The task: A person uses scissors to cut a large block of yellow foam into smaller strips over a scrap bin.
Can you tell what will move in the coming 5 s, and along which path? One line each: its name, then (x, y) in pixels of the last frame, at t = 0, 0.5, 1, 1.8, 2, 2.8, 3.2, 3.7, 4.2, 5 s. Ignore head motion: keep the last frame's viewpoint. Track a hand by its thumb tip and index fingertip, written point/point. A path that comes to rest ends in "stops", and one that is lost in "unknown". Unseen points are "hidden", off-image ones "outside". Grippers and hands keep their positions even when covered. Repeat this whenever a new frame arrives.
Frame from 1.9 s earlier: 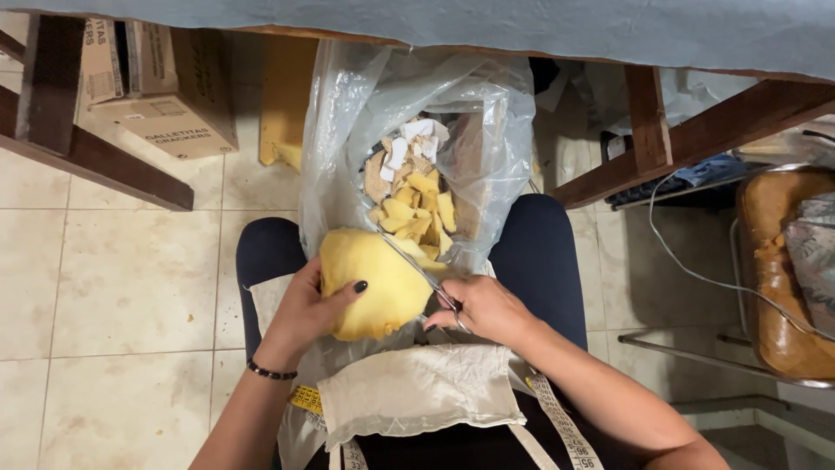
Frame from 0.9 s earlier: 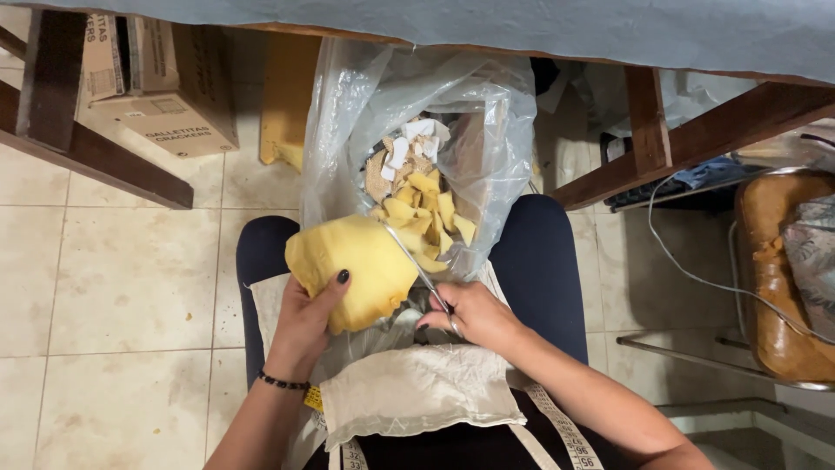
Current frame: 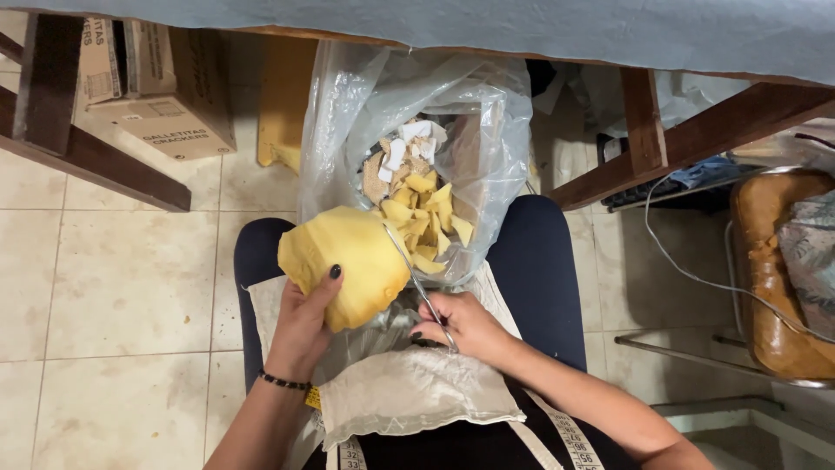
yellow foam block: (346, 265) (336, 271) (362, 280) (364, 262) (359, 284) (349, 269) (353, 264) (352, 271) (351, 271) (362, 265)
metal scissors: (420, 287) (425, 295) (425, 280) (459, 238) (474, 232) (430, 289) (427, 282) (429, 297) (427, 280) (424, 288)
left hand: (342, 260)/(332, 244) (334, 267)/(322, 251) (363, 281)/(349, 260) (359, 281)/(343, 250) (346, 292)/(334, 255) (342, 268)/(328, 243) (349, 270)/(335, 246) (352, 273)/(337, 249) (351, 273)/(336, 249) (370, 275)/(342, 248)
right hand: (410, 331)/(431, 327) (429, 350)/(438, 326) (429, 330)/(443, 322) (427, 267)/(429, 252) (440, 260)/(443, 251) (422, 337)/(434, 313) (415, 321)/(429, 319) (429, 341)/(431, 328) (417, 324)/(434, 327) (407, 328)/(426, 323)

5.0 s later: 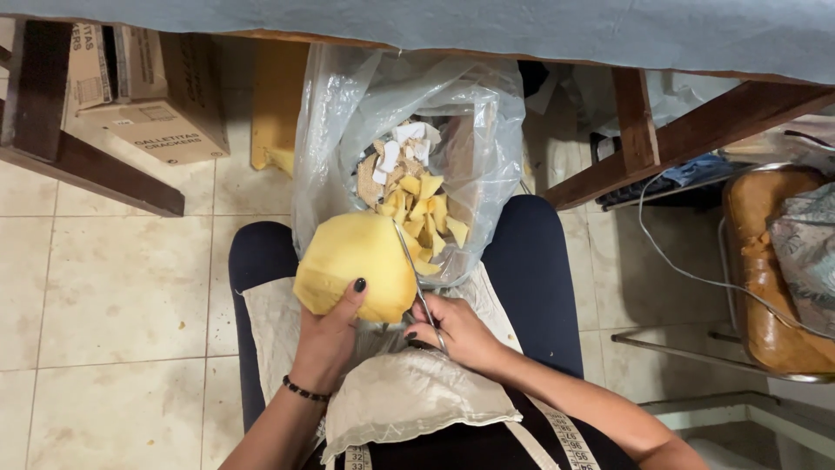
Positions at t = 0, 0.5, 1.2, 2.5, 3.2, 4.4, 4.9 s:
yellow foam block: (356, 266) (352, 271) (338, 273) (360, 289) (366, 295) (368, 291) (359, 282)
metal scissors: (419, 289) (420, 298) (419, 285) (416, 294) (420, 301) (417, 291) (441, 304)
left hand: (365, 276)/(336, 250) (362, 278)/(336, 250) (342, 277)/(322, 253) (374, 295)/(357, 266) (367, 282)/(362, 271) (376, 267)/(368, 255) (372, 263)/(360, 250)
right hand: (403, 328)/(422, 324) (407, 332)/(423, 331) (411, 335)/(422, 320) (404, 337)/(424, 328) (412, 352)/(427, 322) (408, 334)/(431, 325) (426, 345)/(441, 310)

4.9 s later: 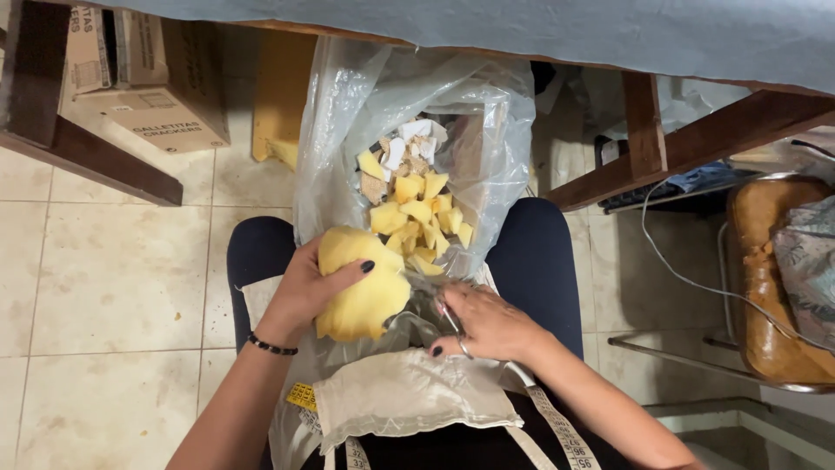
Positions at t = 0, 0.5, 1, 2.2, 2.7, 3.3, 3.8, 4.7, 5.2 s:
yellow foam block: (361, 282) (374, 291) (353, 271) (369, 291) (348, 264) (412, 279) (378, 288) (366, 278) (385, 311)
metal scissors: (444, 307) (421, 296) (441, 314) (419, 304) (446, 270) (482, 259) (447, 306) (434, 283) (436, 302)
left hand: (376, 263)/(363, 249) (387, 265)/(373, 254) (364, 258)/(350, 243) (387, 281)/(376, 259) (375, 268)/(342, 240) (407, 298)/(361, 223) (392, 275)/(371, 244) (376, 258)/(362, 233) (405, 291)/(410, 266)
right hand: (427, 348)/(444, 312) (410, 337)/(434, 326) (430, 351)/(439, 323) (409, 350)/(428, 332) (437, 305)/(432, 306) (437, 276)/(446, 274) (431, 358)/(445, 307) (425, 330)/(444, 329) (429, 356)/(451, 311)

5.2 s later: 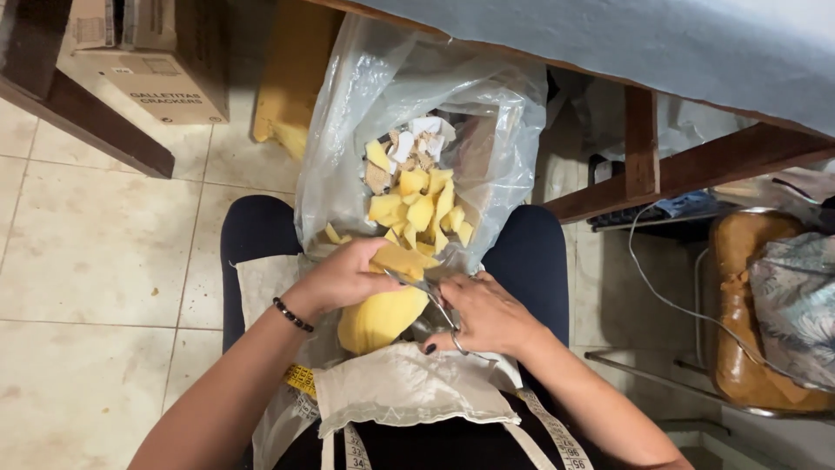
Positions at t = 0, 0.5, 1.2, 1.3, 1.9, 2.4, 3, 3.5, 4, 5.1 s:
yellow foam block: (384, 303) (379, 290) (412, 264) (406, 271) (395, 258) (393, 267) (381, 247) (384, 257) (376, 244) (384, 247)
metal scissors: (434, 299) (432, 286) (484, 250) (470, 258) (477, 300) (437, 280) (447, 276) (429, 280) (436, 272) (419, 279)
left hand: (405, 284)/(412, 261) (398, 268)/(399, 248) (395, 287)/(370, 227) (415, 306)/(397, 214) (390, 279)/(391, 231) (399, 291)/(390, 244) (385, 267)/(375, 226) (389, 275)/(381, 236) (380, 263)/(366, 227) (400, 267)/(376, 235)
right hand: (423, 351)/(447, 309) (426, 328)/(446, 322) (447, 274)/(454, 252) (438, 281)/(446, 257) (451, 329)/(463, 291) (430, 329)/(453, 311) (433, 322)/(451, 298) (422, 325)/(447, 309) (432, 317)/(449, 307) (410, 316)/(426, 316)

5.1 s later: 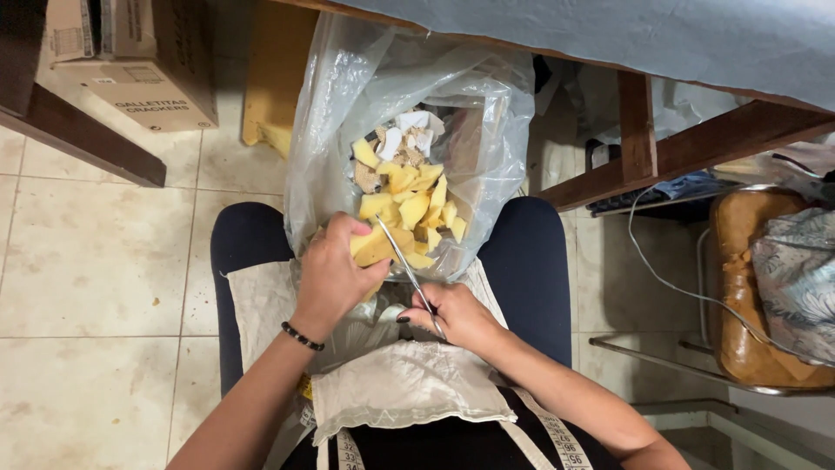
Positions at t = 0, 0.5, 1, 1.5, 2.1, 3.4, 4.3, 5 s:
yellow foam block: (373, 245) (387, 259) (376, 245) (376, 256) (372, 248) (358, 240) (357, 236) (365, 248)
left hand: (391, 265)/(364, 234) (397, 277)/(382, 243) (384, 261)/(369, 231) (389, 277)/(367, 228) (384, 269)/(353, 225) (383, 251)/(356, 223) (381, 246)/(368, 226) (385, 265)/(376, 245)
right hand: (403, 314)/(420, 312) (406, 322)/(420, 304) (405, 305)/(423, 304) (421, 330)/(443, 293) (410, 309)/(432, 302) (406, 309)/(423, 284) (393, 300)/(412, 297) (398, 304)/(414, 291)

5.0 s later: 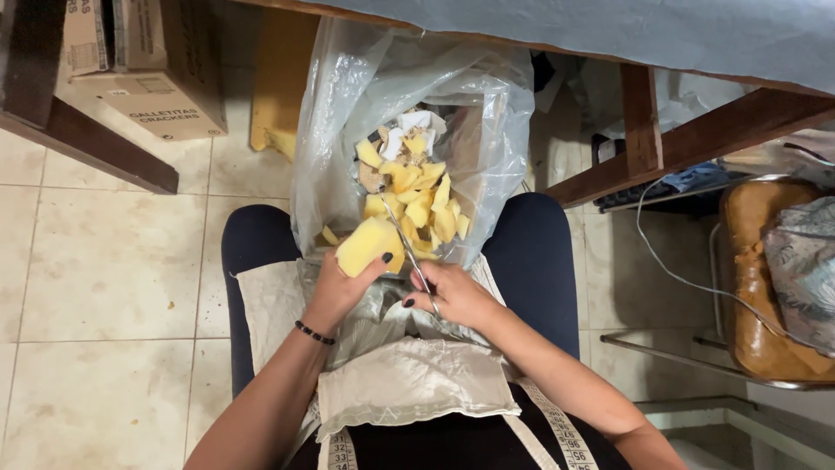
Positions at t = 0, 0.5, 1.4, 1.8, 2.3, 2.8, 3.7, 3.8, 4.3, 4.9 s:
yellow foam block: (369, 247) (352, 235) (352, 232) (358, 231) (352, 227) (339, 220) (350, 227) (358, 235) stops
metal scissors: (416, 265) (416, 269) (413, 265) (406, 266) (406, 262) (402, 275) (402, 266) (403, 267) (402, 263) (402, 258)
left hand: (390, 262)/(380, 244) (375, 245)/(366, 220) (370, 242)/(364, 217) (385, 246)/(382, 224) (374, 239)/(364, 213) (364, 227)/(349, 205) (376, 234)/(365, 214) (384, 240)/(373, 218) (374, 232)/(370, 216) (379, 237)/(371, 214)
right hand: (403, 301)/(419, 288) (409, 304)/(416, 292) (398, 305)/(410, 289) (389, 304)/(410, 288) (392, 294)/(411, 298) (390, 316)/(404, 292) (388, 303)/(405, 295) (389, 306)/(405, 293) (388, 297)/(406, 296) (387, 294)/(404, 293)

